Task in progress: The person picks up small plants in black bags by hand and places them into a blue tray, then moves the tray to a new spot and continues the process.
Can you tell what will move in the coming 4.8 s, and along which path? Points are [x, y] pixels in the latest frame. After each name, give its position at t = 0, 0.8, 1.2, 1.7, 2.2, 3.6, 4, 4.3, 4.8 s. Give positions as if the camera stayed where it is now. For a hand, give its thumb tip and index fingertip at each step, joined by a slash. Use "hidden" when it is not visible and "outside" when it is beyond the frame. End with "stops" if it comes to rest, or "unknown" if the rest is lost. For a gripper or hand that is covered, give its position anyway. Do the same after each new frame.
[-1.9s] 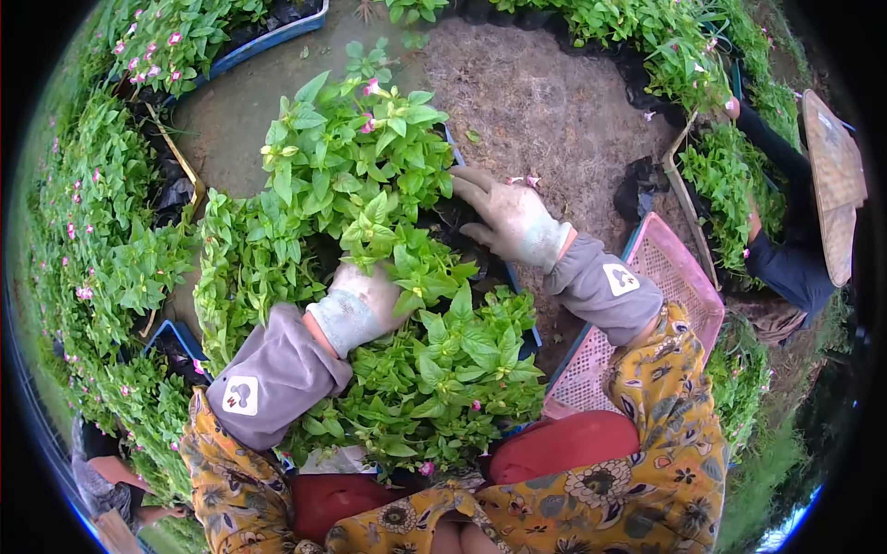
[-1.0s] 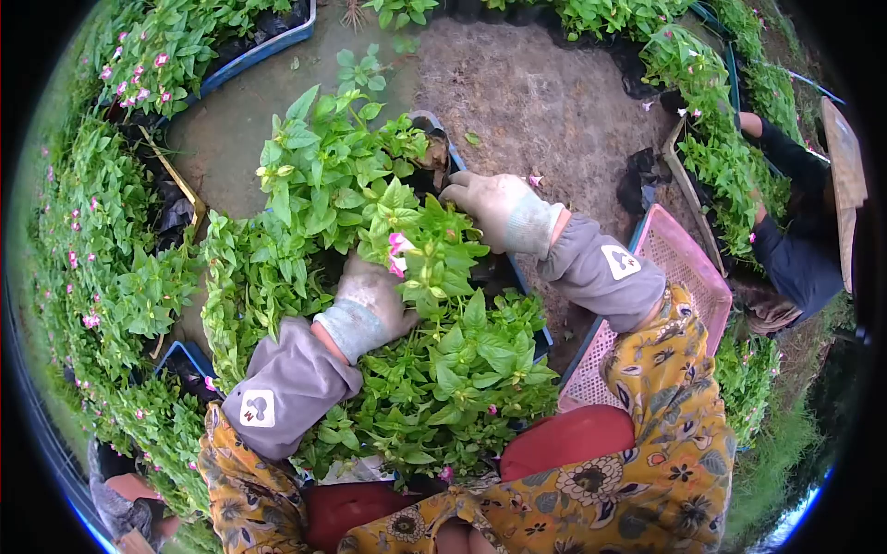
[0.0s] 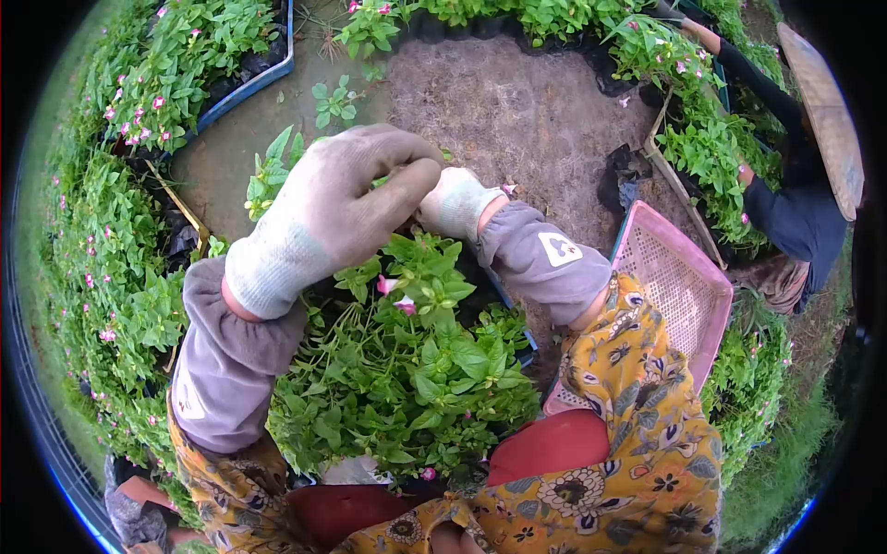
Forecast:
tall flowering seedling in black bag: hidden [630, 59] [597, 102] [400, 111] [352, 122] [342, 135] stops
leafy seedling in black bag: hidden hidden hidden hidden hidden [580, 28] [538, 30] [489, 91] [515, 133]
left hand: [421, 183]/[427, 174] [398, 206]/[400, 191] [397, 212]/[396, 194] [391, 229]/[383, 210] [388, 230]/[382, 206] [399, 224]/[379, 202] [398, 224]/[378, 202] [399, 225]/[377, 201] [440, 235]/[434, 228]
right hand: [421, 212]/[405, 197] [607, 87]/[622, 77] [573, 110]/[566, 114] [391, 185]/[410, 156] [393, 190]/[394, 177] [583, 51]/[589, 44] [527, 51]/[537, 51] [498, 128]/[506, 118] [508, 167]/[519, 160]

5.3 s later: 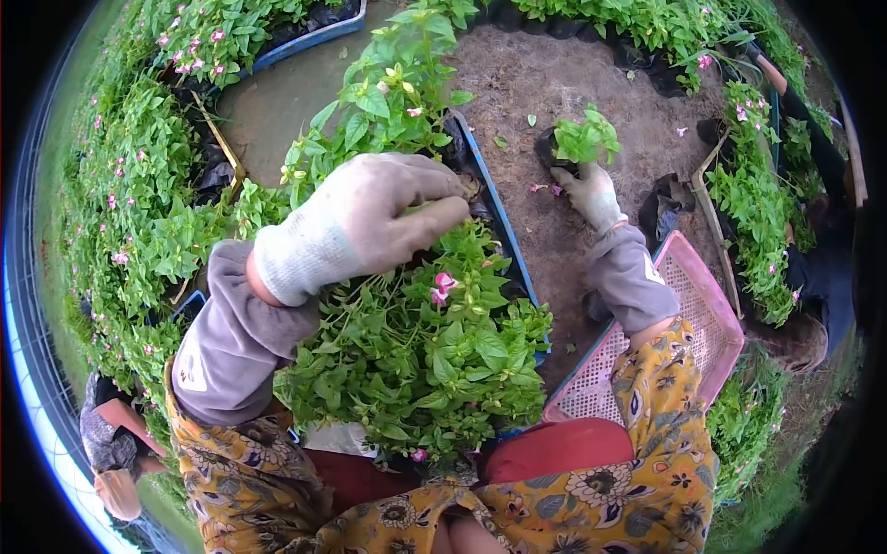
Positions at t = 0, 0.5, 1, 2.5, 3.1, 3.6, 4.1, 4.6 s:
leafy seedling in black bag: [572, 143] [575, 150] [580, 154] hidden hidden [560, 183] [202, 224] [229, 225]
left hand: [452, 208]/[451, 194] [350, 110]/[367, 131] [208, 245]/[230, 243] [267, 319]/[257, 274] [246, 211]/[263, 228] [297, 240]/[295, 234] [293, 254]/[292, 243] [285, 264]/[286, 262]
right hand: [554, 169]/[568, 168] [557, 173]/[564, 159] [561, 174]/[564, 163] [565, 266]/[566, 261] [583, 268]/[594, 262] [562, 216]/[582, 191] [223, 248]/[231, 212] [269, 237]/[273, 218]

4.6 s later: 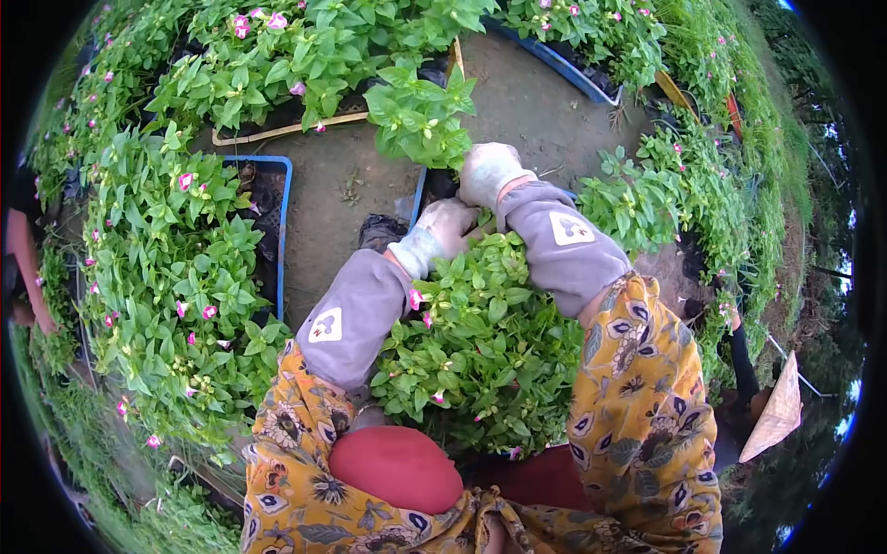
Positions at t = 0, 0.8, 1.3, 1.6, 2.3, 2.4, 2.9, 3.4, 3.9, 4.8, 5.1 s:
small bushy seedling in black bag: hidden hidden hidden hidden hidden hidden [676, 206] [657, 238] [690, 278] [514, 153] [498, 151]
slender seedling in black bag: hidden hidden hidden hidden hidden hidden [692, 216] [687, 241] [682, 256] [667, 295] [667, 295]
left hand: [489, 234]/[472, 228] [479, 276]/[486, 256] [536, 204]/[537, 194] [524, 215]/[523, 203] [513, 217]/[508, 201] [513, 217]/[507, 201] [506, 215]/[502, 204] [506, 216]/[508, 197] [528, 218]/[529, 202] [504, 240]/[497, 213] [496, 243]/[488, 217]
right hand: [469, 192]/[474, 177] [499, 292]/[498, 249] [663, 273]/[664, 260] [672, 250]/[672, 245] [667, 209]/[669, 200] [670, 218]/[671, 209] [670, 215]/[675, 210] [650, 256]/[651, 255] [684, 297]/[682, 296] [516, 200]/[511, 175] [500, 197]/[495, 184]

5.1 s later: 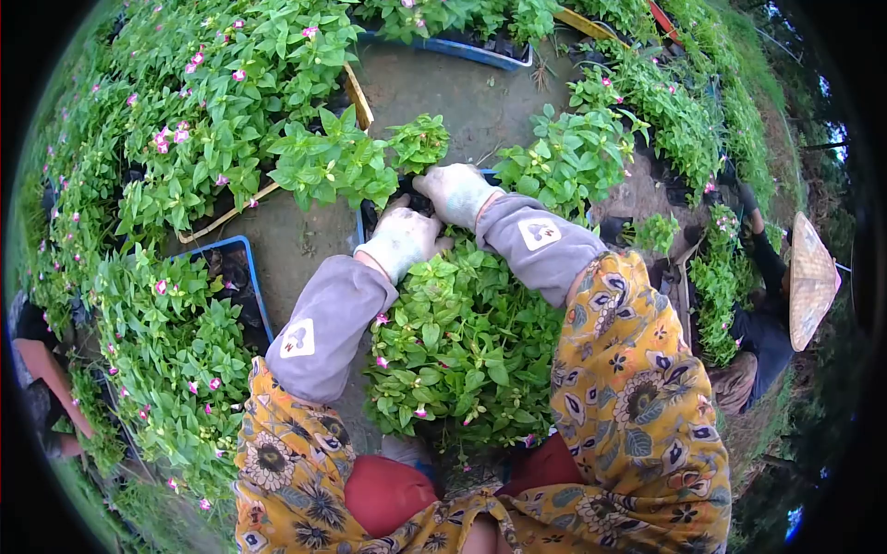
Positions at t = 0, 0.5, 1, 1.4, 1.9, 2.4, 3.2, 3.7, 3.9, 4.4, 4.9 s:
slender seedling in black bag: [638, 233] [638, 233] [642, 222] [675, 155] [499, 130] [486, 156] [497, 164] [547, 170] stops
seedling with long sprig in black bag: hidden hidden hidden hidden hidden hidden hidden [668, 142] [658, 137] [639, 167] [628, 184]
left hand: [444, 246]/[432, 224] [448, 241]/[437, 207] [494, 185]/[479, 183] [514, 216]/[499, 201] [518, 237]/[496, 210] [508, 246]/[493, 238] [476, 230]/[460, 231] [460, 231]/[451, 227] [446, 233]/[439, 217] [454, 230]/[451, 208] [544, 122]/[523, 118]
right hand: [433, 202]/[426, 192] [618, 166]/[614, 176] [629, 231]/[630, 226] [688, 166]/[680, 161] [500, 180]/[487, 172] [470, 199]/[462, 191] [449, 205]/[462, 202] [637, 174]/[637, 168] [635, 157]/[638, 147] [624, 191]/[624, 185] [614, 206]/[617, 199]

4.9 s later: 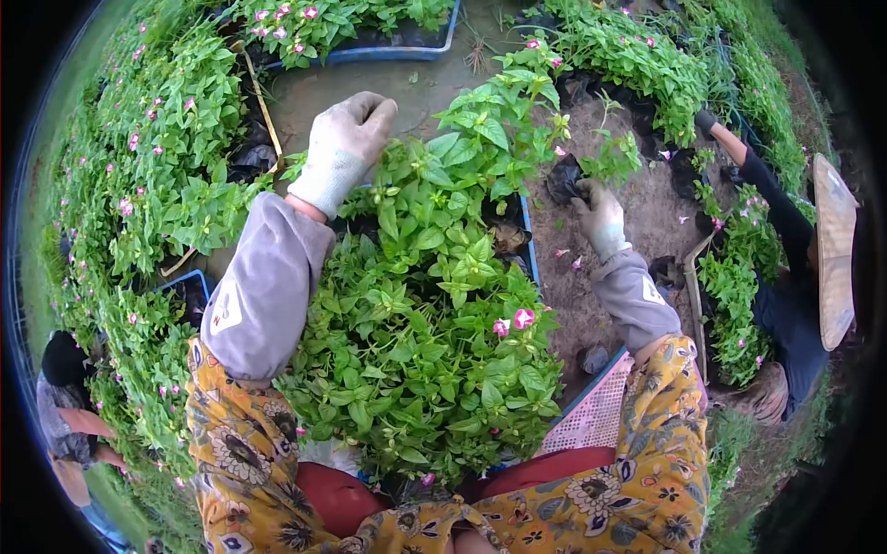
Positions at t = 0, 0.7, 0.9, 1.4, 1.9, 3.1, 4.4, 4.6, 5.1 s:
seedling with long sprig in black bag: [585, 169] [368, 143] [408, 168] [423, 157] [398, 164] [396, 153] stops
broad-leaved seedling in black bag: hidden hidden hidden hidden hidden [660, 125] [480, 154] [489, 152] [466, 165]
left hand: [398, 122]/[389, 122] [478, 290]/[477, 242] [475, 287]/[470, 246] [406, 209]/[398, 207] [415, 219]/[404, 218] [402, 210]/[396, 210] [438, 230]/[429, 217] [436, 233]/[432, 215] [439, 236]/[423, 227]
right hand: [576, 199]/[579, 190] [427, 163]/[423, 159] [434, 199]/[430, 191] [435, 213]/[453, 183] [435, 214]/[441, 183] [630, 131]/[631, 130] [459, 193]/[447, 173] [469, 212]/[462, 199] [445, 224]/[445, 208]

